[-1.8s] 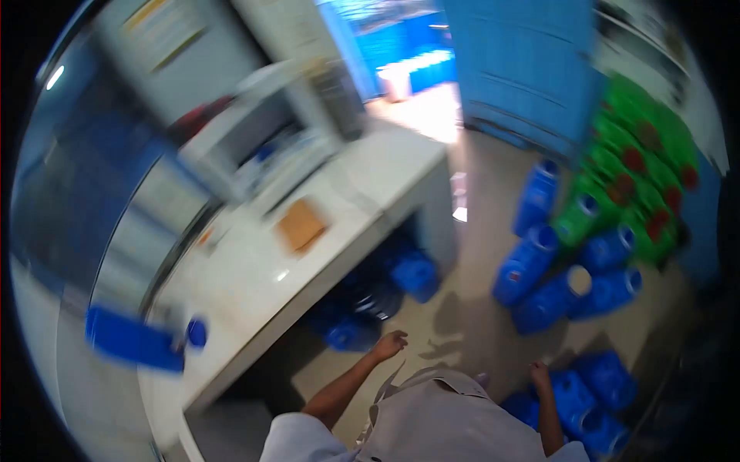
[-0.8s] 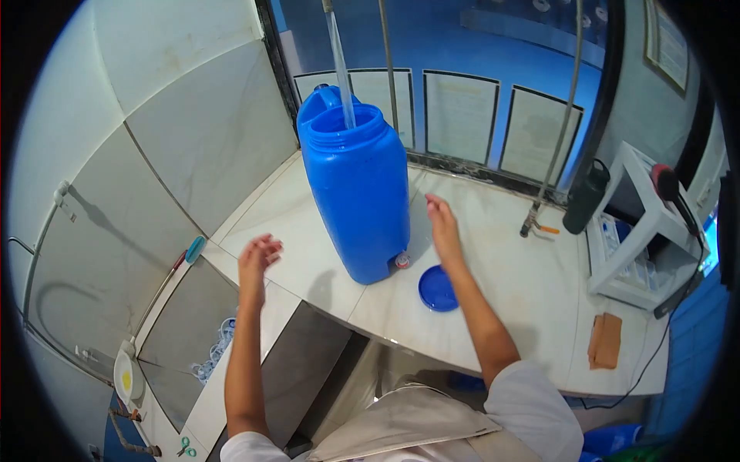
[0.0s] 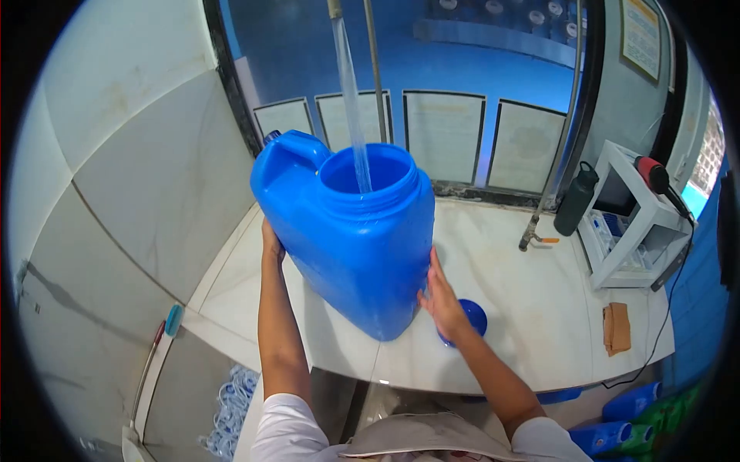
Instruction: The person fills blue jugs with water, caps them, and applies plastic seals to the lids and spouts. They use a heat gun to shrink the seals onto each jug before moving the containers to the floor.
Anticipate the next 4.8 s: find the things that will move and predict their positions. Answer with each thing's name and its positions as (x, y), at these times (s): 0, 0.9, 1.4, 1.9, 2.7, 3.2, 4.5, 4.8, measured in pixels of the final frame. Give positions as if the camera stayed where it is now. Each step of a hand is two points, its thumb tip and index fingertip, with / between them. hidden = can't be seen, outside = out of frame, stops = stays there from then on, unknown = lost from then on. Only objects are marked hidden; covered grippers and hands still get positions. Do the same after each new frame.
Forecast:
blue water jug: (353, 237) (346, 285) (381, 293) (385, 300) stops
small plastic spout seal: hidden hidden hidden (647, 260) (663, 262) (664, 269) (677, 261) (673, 251)
left hand: (271, 206)/(285, 202) (431, 387)/(393, 395) (526, 371)/(489, 365) (634, 299)/(634, 286) (667, 266)/(665, 264) (669, 264)/(666, 266) (681, 264)/(678, 263) (680, 260)/(677, 259)
right hand: (429, 265)/(431, 248) (423, 185)/(402, 198) (580, 298)/(572, 296) (649, 260)/(648, 255) (671, 266)/(670, 258) (674, 267)/(669, 267) (687, 264)/(688, 257) (687, 211)/(690, 201)

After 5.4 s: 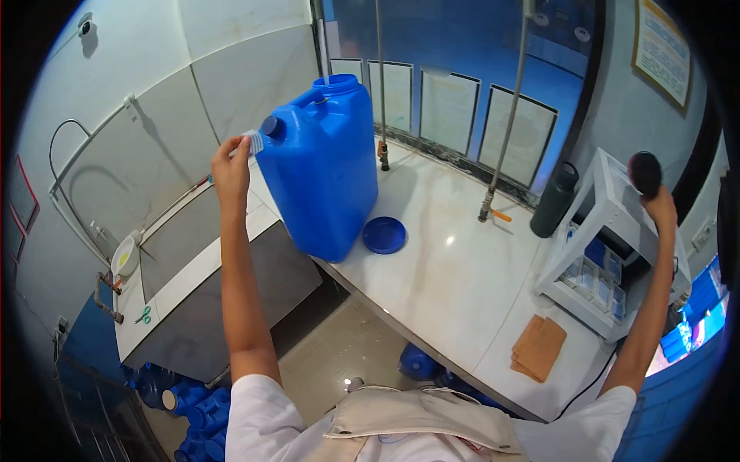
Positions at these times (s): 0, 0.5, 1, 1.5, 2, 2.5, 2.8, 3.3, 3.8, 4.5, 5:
small plastic spout seal: (253, 142) (267, 124) stops
red and black heat gun: (646, 177) (532, 221) (394, 223) (378, 228) (363, 209) (347, 202) (340, 196) (315, 192) (349, 183) (639, 172) (626, 177)
left hand: (249, 132)/(248, 134) (262, 121)/(263, 120) (261, 120)/(264, 117) (272, 127)/(268, 107) (268, 133)/(275, 110) (273, 138)/(244, 110) (259, 146)/(238, 117) (255, 153)/(237, 122) (231, 152)/(215, 127) (281, 118)/(273, 111) (275, 148)/(255, 145)
right hand: (646, 194)/(651, 185) (505, 270)/(521, 242) (360, 271)/(382, 234) (345, 268)/(360, 240) (338, 252)/(345, 223) (316, 240)/(326, 221) (309, 233)/(318, 219) (281, 229)/(294, 210) (320, 222)/(327, 205) (639, 188)/(651, 179) (632, 170)/(640, 152)

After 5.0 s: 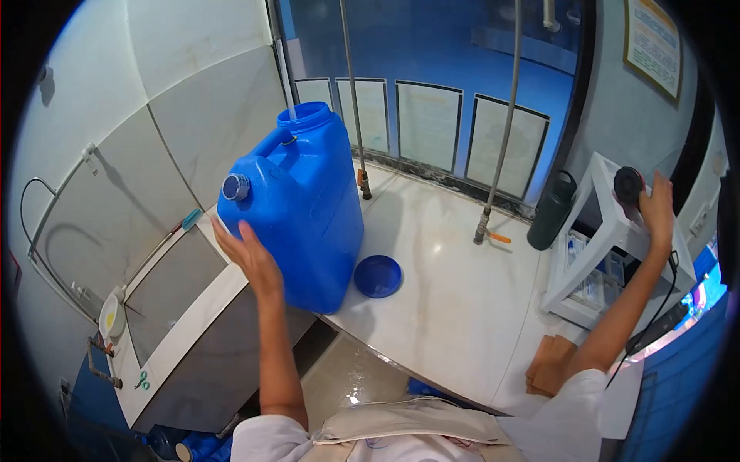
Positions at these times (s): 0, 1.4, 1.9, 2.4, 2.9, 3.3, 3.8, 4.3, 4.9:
blue water jug: (296, 210) (303, 172) (313, 180) (302, 173) stops
round blue jug lid: (378, 276) (378, 276) (378, 276) (378, 275) (349, 242) (346, 247) (300, 245) (268, 211) (268, 198)
left hand: (244, 220)/(219, 213) (251, 144)/(263, 141) (265, 160)/(268, 157) (359, 287)/(365, 274) (335, 232)/(339, 235) (328, 230)/(329, 234) (280, 229)/(283, 229) (259, 209)/(259, 204) (256, 185)/(268, 186)
right hand: (638, 183)/(645, 162) (276, 224)/(305, 199) (365, 175)/(364, 175) (352, 161)/(352, 172) (394, 205)/(391, 194) (536, 352)/(554, 341) (388, 202)/(391, 200) (361, 169)/(364, 173) (366, 177)/(369, 181)

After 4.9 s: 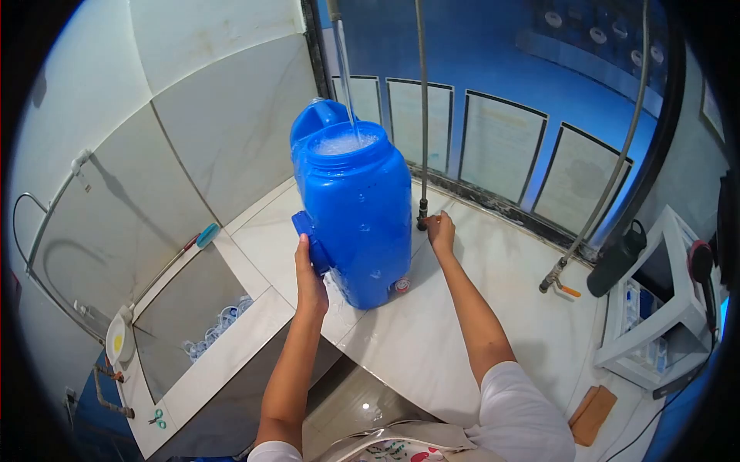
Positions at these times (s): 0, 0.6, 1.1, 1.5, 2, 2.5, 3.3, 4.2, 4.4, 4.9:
round blue jug lid: (311, 243) (266, 207) (275, 141) (332, 126) (356, 146) (352, 144) stops
orange valve handle: (432, 221) (424, 207) (434, 228) stops
left hand: (298, 236)/(312, 229) (241, 198)/(264, 194) (260, 128)/(274, 124) (327, 127)/(331, 113) (330, 137)/(344, 129) (306, 124)/(300, 123) (310, 129)/(313, 117) (503, 315)/(501, 313) (544, 345)/(545, 331) (582, 367)/(578, 362)
right hand: (432, 212)/(434, 216) (416, 203)/(420, 202) (436, 235)/(440, 226) (425, 119)/(417, 118) (365, 120)/(348, 120) (373, 97)/(376, 117) (376, 118)/(375, 116) (536, 338)/(532, 334) (620, 364)/(619, 361) (633, 336)/(635, 331)

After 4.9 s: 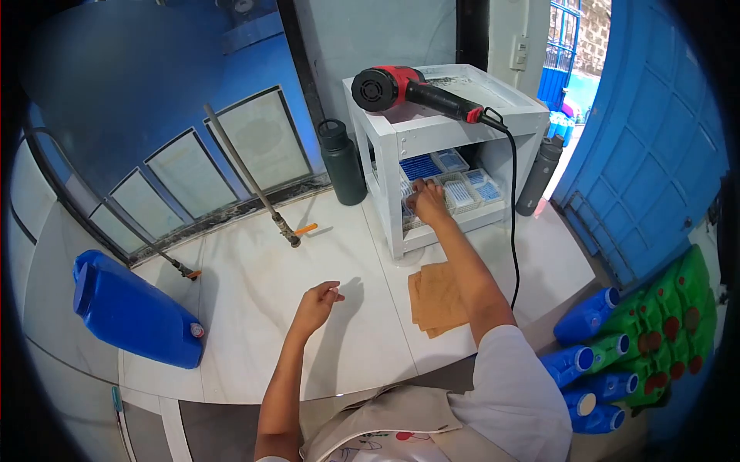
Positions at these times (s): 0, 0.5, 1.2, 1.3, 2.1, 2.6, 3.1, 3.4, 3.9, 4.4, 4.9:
large printed plastic seal band: hidden (423, 189) (272, 293) (233, 306) (81, 312) (80, 296) (81, 291) stops
left hand: (336, 286)/(338, 282) (342, 275)/(347, 271) (262, 279)/(263, 279) (213, 289)/(214, 288) (65, 317)/(67, 310) (65, 306)/(66, 301) (66, 304)/(65, 298) (67, 310)/(66, 298) (65, 309)/(70, 300) (59, 302)/(72, 286) (56, 311)/(66, 294)
right hand: (410, 204)/(409, 199) (419, 182)/(419, 181) (273, 284)/(278, 271) (227, 290)/(231, 281) (88, 294)/(76, 290) (82, 275)/(74, 265) (80, 268)/(75, 257) (74, 264)/(73, 254) (69, 257)/(75, 248) (66, 242)/(77, 248) (73, 230)/(85, 234)

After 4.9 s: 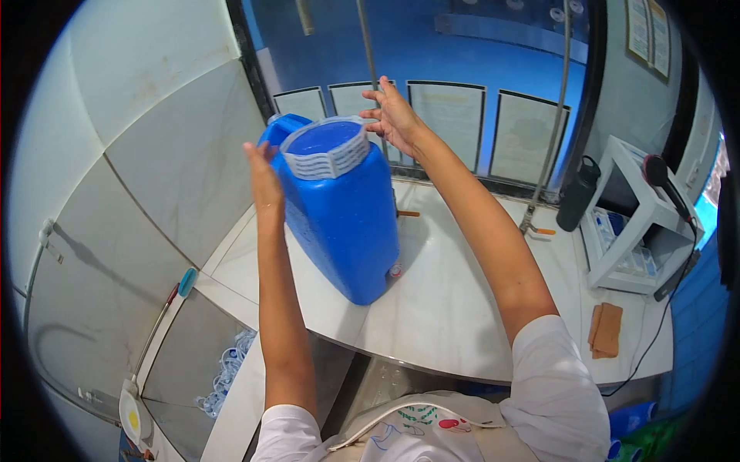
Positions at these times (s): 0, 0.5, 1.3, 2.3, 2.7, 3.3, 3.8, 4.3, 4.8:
red and black heat gun: (660, 176) (663, 181) (662, 185) (510, 145) (458, 89) (461, 91) (507, 139) (477, 238) (417, 252)
left hand: (248, 142)/(272, 137) (571, 219)/(573, 203) (330, 185)/(313, 170) (302, 168)/(294, 157) (304, 169)/(289, 155) (305, 173)/(289, 158) (305, 172)/(290, 156) (265, 185)/(264, 166) (251, 201)/(264, 176)
right hand: (384, 75)/(365, 94) (663, 178)/(662, 158) (675, 225)/(669, 219) (512, 196)/(500, 196) (449, 117)/(452, 128) (458, 136)/(458, 147) (523, 175)/(510, 190) (451, 304)/(448, 285) (393, 318)/(395, 298)

